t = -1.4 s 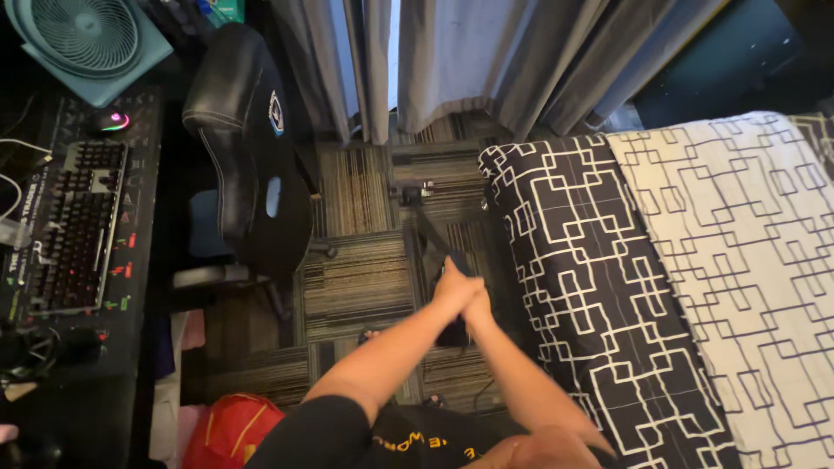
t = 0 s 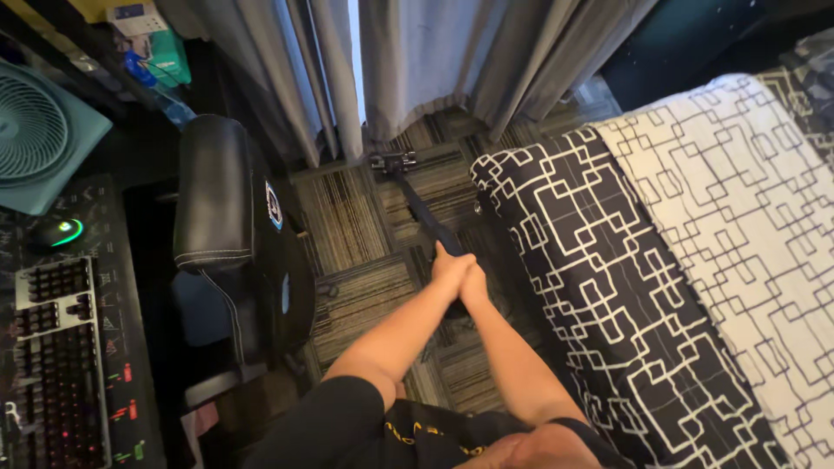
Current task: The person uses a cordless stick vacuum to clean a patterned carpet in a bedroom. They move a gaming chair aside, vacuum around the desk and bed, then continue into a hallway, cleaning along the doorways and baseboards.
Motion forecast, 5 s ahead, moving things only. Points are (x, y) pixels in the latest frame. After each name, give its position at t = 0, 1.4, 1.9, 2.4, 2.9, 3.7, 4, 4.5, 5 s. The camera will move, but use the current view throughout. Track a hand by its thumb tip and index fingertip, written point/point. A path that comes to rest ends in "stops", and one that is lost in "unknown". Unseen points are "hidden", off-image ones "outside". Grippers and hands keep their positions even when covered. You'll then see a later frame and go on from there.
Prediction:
black stick vacuum cleaner: (438, 234) (473, 208) (488, 220) (506, 275) (494, 265) (503, 275) (486, 257) (497, 354) (484, 309)
left hand: (474, 259)/(436, 242) (519, 232)/(482, 218) (539, 251)/(495, 235) (564, 324)/(515, 295) (535, 305)/(496, 273) (550, 313)/(504, 285) (519, 290)/(493, 281) (569, 403)/(512, 358) (521, 336)/(484, 308)
right hand: (461, 261)/(463, 262) (497, 238)/(498, 240) (514, 254)/(515, 253) (540, 317)/(532, 313) (506, 302)/(502, 297) (525, 312)/(520, 309) (492, 293)/(496, 293) (531, 398)/(527, 389) (493, 336)/(493, 335)

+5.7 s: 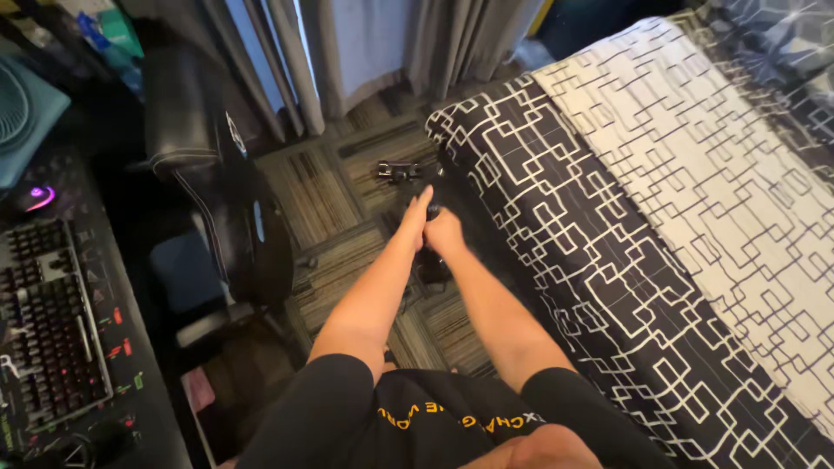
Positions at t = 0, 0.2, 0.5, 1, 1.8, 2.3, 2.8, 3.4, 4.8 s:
black stick vacuum cleaner: (426, 219) (422, 252) (421, 250) (411, 241) (418, 231) (412, 280) (443, 282) (471, 282) (482, 371)
left hand: (429, 186)/(432, 197) (429, 224)/(434, 237) (423, 230)/(430, 238) (359, 214)/(363, 218) (344, 227)/(353, 236) (353, 270)/(363, 276) (387, 304)/(393, 302) (411, 290)/(418, 290) (364, 333)/(378, 332)
right hand: (424, 218)/(431, 221) (416, 260)/(426, 248) (416, 268)/(428, 260) (410, 270)/(419, 251) (434, 261)/(439, 245) (431, 329)/(433, 312) (460, 314)/(462, 300) (487, 317)/(489, 301) (523, 387)/(530, 389)

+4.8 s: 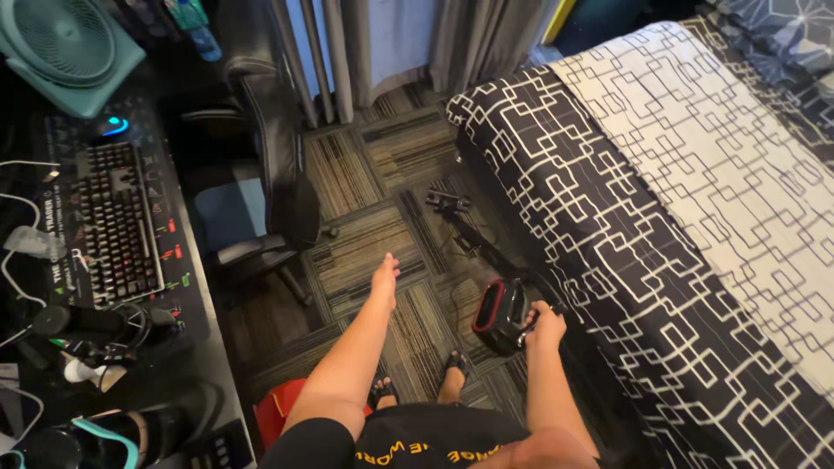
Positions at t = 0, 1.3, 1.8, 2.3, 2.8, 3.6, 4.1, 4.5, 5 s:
black stick vacuum cleaner: (496, 287) (477, 283) (472, 241) (490, 231) (478, 285) (471, 297) (484, 288) (497, 328) (536, 285)
black power cord: (452, 302) (452, 302) (460, 301) (406, 328) (408, 333) (448, 382) (434, 371) (458, 367) (497, 376)
left hand: (390, 251)/(401, 257) (393, 252)/(404, 258) (475, 302)/(450, 269) (409, 326)/(402, 318) (394, 290)/(395, 273) (449, 372)/(453, 356) (437, 358)/(432, 347) (445, 348)/(440, 336) (476, 347)/(466, 332)
right hand: (534, 298)/(540, 301) (489, 296)/(495, 293) (484, 227)/(489, 229) (497, 242)/(501, 236) (481, 298)/(484, 294) (481, 312)/(484, 311) (492, 307)/(495, 302) (502, 358)/(504, 349) (546, 307)/(557, 298)

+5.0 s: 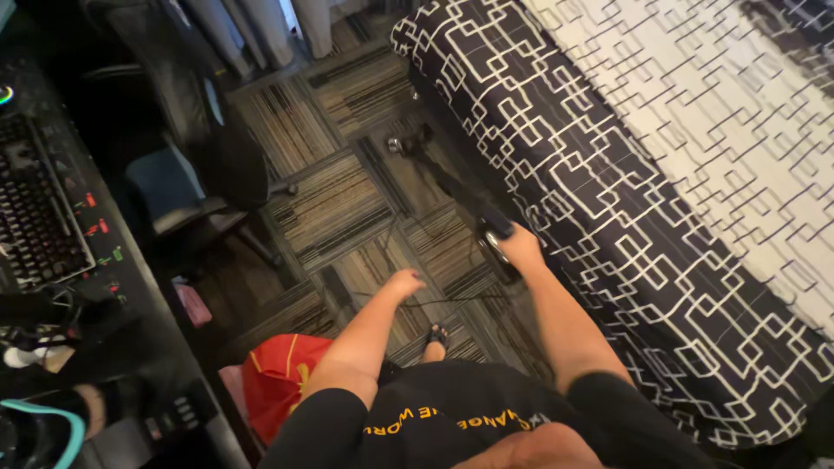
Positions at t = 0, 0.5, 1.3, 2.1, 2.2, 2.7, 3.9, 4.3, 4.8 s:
black stick vacuum cleaner: (482, 219) (478, 236) (492, 249) (496, 256) (501, 252) (470, 188) (531, 204) (524, 191) (495, 238)
black power cord: (420, 300) (432, 294) (444, 293) (432, 329) (387, 313) (377, 183) (492, 117) (463, 129) (466, 116)
left hand: (429, 285)/(422, 272) (451, 279)/(443, 267) (458, 287)/(450, 274) (426, 342)/(420, 337) (375, 326)/(367, 324) (379, 137)/(370, 138) (476, 120)/(489, 99) (473, 136)/(482, 124) (462, 123)/(471, 114)
right hand: (492, 240)/(504, 230) (489, 258)/(495, 251) (509, 269)/(511, 266) (516, 260)/(520, 260) (520, 260)/(524, 258) (480, 208)/(486, 205) (539, 230)/(540, 235) (527, 218)/(530, 224) (498, 278)/(498, 282)

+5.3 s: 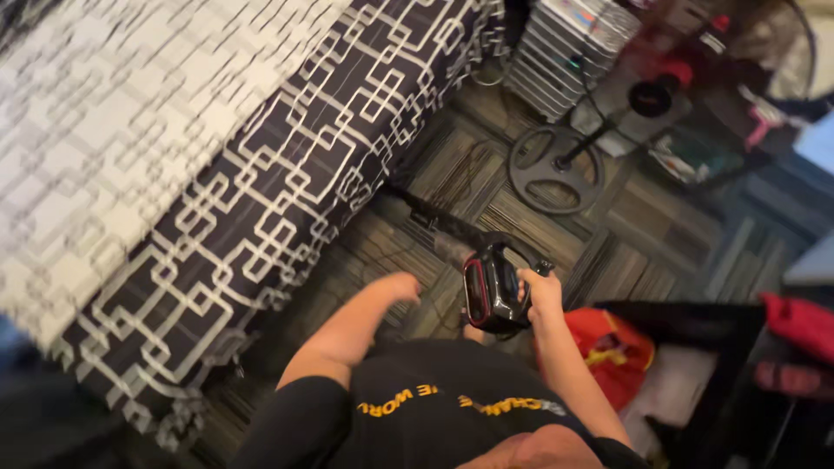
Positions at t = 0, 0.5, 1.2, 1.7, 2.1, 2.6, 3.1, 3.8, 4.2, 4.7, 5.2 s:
black stick vacuum cleaner: (482, 263) (527, 335) (530, 393) (472, 386) (431, 404) (434, 380) (414, 459) (478, 452) (443, 442) (453, 467) (463, 411)
black power cord: (410, 289) (419, 281) (358, 310) (338, 302) (335, 312) (336, 307) (356, 311) (368, 341) (359, 342) (358, 341) (371, 338)
left hand: (420, 306)/(418, 295) (485, 426)/(517, 419) (332, 288)/(325, 289) (346, 251)/(349, 264) (356, 278)/(355, 293) (355, 284)/(355, 296) (368, 295)/(365, 303) (376, 325)/(373, 328) (384, 328)/(381, 335) (381, 319)/(380, 326) (394, 324)/(391, 331)
right hand: (519, 269)/(527, 269) (549, 376)/(562, 373) (528, 412)/(542, 411) (476, 409)/(485, 412) (427, 433)/(432, 434) (427, 410)/(433, 415) outside outside outside outside (444, 448)/(444, 451)

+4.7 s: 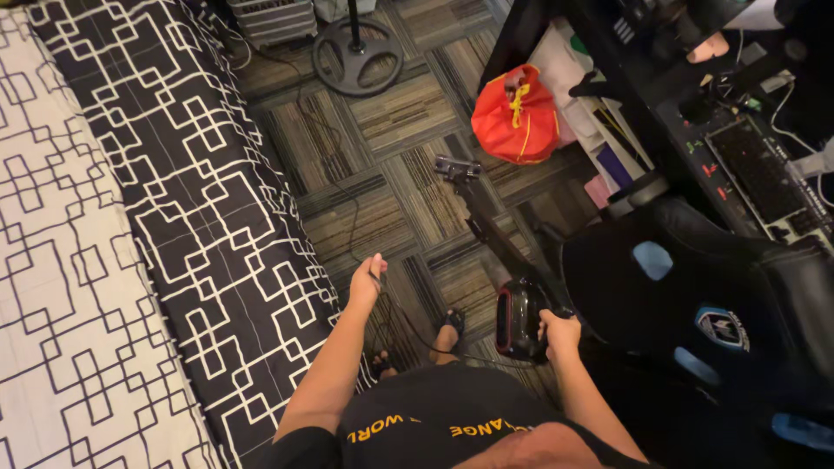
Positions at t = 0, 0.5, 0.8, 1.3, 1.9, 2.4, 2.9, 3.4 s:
black stick vacuum cleaner: (517, 284) (488, 247) (505, 297) (474, 251) (511, 222) (510, 85) (528, 94) (509, 86)
black power cord: (382, 287) (387, 276) (385, 273) (381, 275) (403, 221) (433, 134) (442, 50) (436, 26)
left hand: (380, 255)/(385, 264) (391, 249)/(395, 258) (388, 246)/(392, 255) (385, 250)/(388, 260) (403, 208)/(397, 217) (431, 137)/(436, 118) (453, 58)/(457, 46) (449, 38)/(454, 31)
right hand: (540, 307)/(546, 309) (501, 279)/(502, 281) (527, 330)/(530, 332) (483, 280)/(486, 277) (524, 246)/(529, 243) (527, 101)/(534, 99) (553, 105)/(558, 111) (522, 106)/(529, 114)

